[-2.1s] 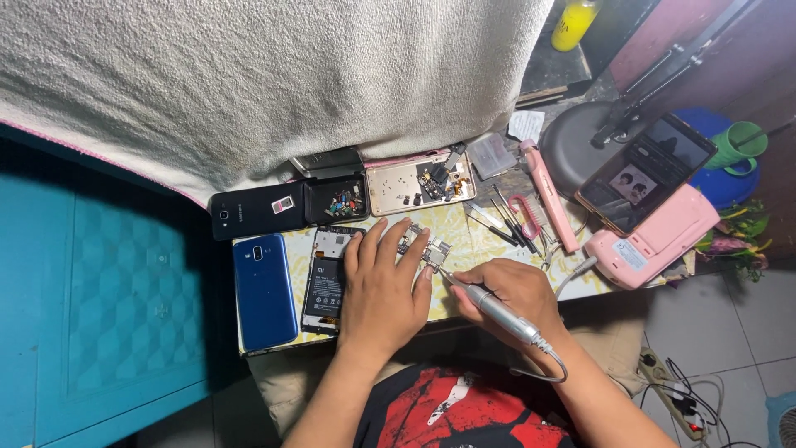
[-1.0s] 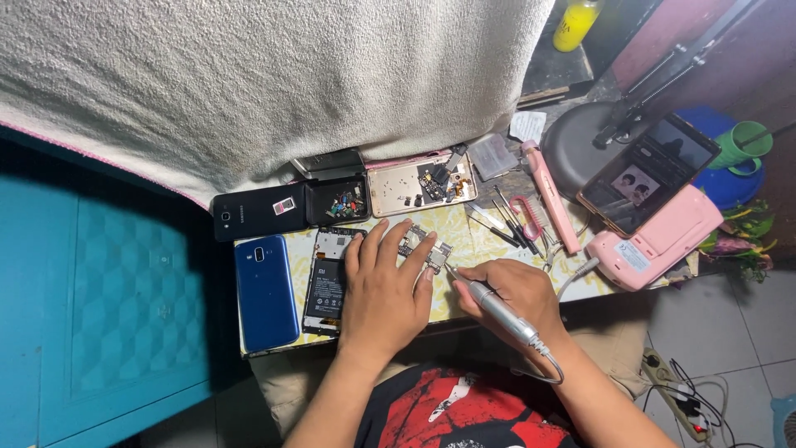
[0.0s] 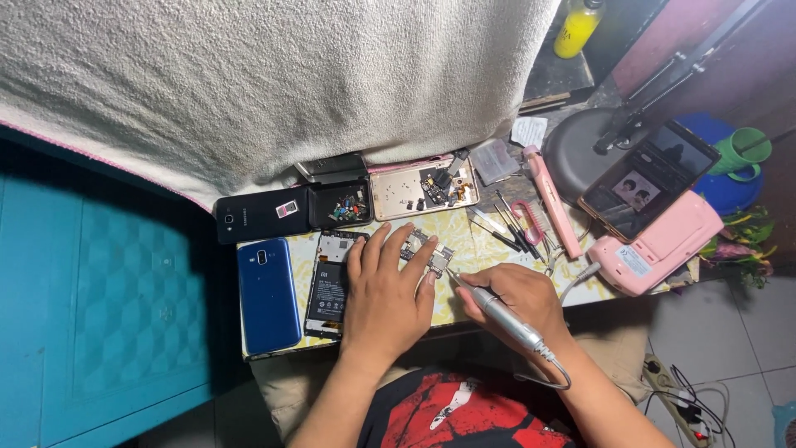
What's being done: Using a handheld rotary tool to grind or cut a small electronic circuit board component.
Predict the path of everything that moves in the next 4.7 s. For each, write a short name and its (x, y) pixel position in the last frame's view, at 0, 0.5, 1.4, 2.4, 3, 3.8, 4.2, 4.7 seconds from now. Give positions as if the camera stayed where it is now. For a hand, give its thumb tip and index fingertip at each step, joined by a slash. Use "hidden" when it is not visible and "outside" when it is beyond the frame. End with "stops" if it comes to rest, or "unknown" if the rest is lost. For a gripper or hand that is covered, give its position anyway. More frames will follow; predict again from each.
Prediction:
silver handheld rotary tool: (505, 317) (507, 317) (505, 312) (505, 312) (517, 302) (509, 297) stops
right hand: (458, 286)/(466, 282) (458, 284)/(468, 280) (463, 281)/(469, 277) (462, 280)/(468, 276) (472, 278)/(477, 266) (458, 277)/(466, 271) stops

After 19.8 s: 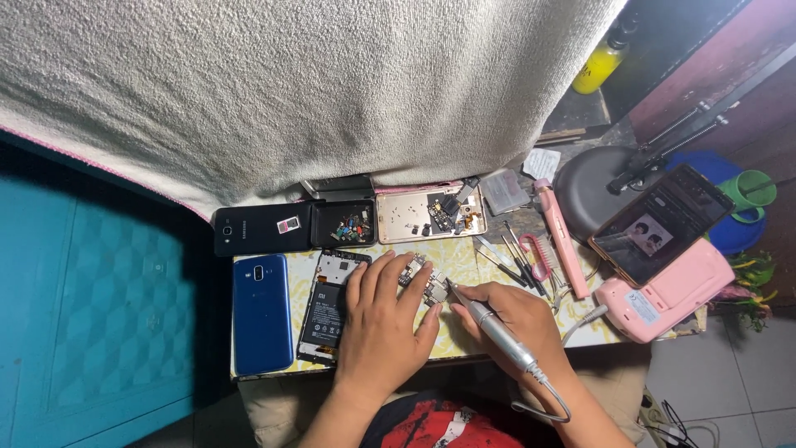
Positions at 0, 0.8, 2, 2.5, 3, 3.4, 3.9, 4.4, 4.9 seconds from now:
silver handheld rotary tool: (500, 335) (504, 338) (509, 339) (517, 333) (507, 338) (442, 361) (433, 357) (497, 347) (577, 312)
right hand: (455, 311)/(461, 294) (458, 312)/(465, 300) (464, 313)/(471, 303) (477, 305)/(486, 292) (479, 320)/(485, 294) (460, 372)/(438, 338) (556, 284)/(530, 252) (645, 328)/(645, 313) (631, 330)/(639, 320)

